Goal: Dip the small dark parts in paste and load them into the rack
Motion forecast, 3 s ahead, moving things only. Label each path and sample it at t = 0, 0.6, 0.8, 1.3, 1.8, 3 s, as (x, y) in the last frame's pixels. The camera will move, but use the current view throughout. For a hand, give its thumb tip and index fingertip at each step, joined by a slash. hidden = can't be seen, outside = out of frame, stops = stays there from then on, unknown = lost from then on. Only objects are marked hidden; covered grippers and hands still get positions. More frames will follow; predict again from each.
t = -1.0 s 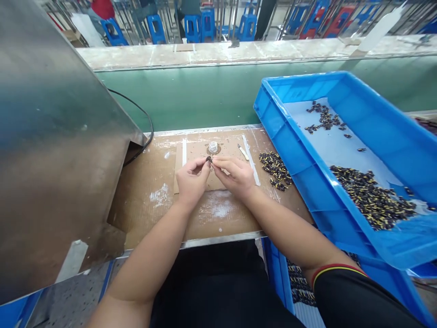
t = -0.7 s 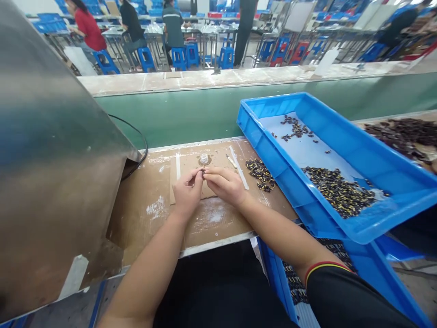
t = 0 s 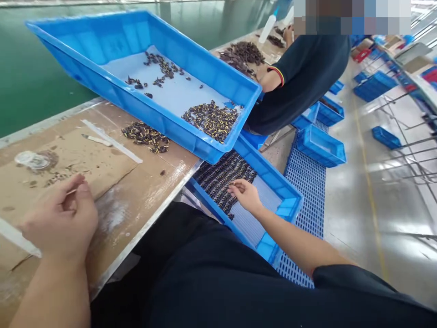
small black and gold part: (153, 178) (206, 171) (204, 173) (215, 178) (126, 181) (40, 177)
small dark brown part: hidden hidden (206, 179) (209, 183) hidden (22, 191)
right hand: (230, 186)/(232, 186) (207, 168)/(210, 167) (206, 170)/(208, 167) (215, 175)/(213, 178) (121, 176)/(128, 178) (35, 176)/(49, 175)

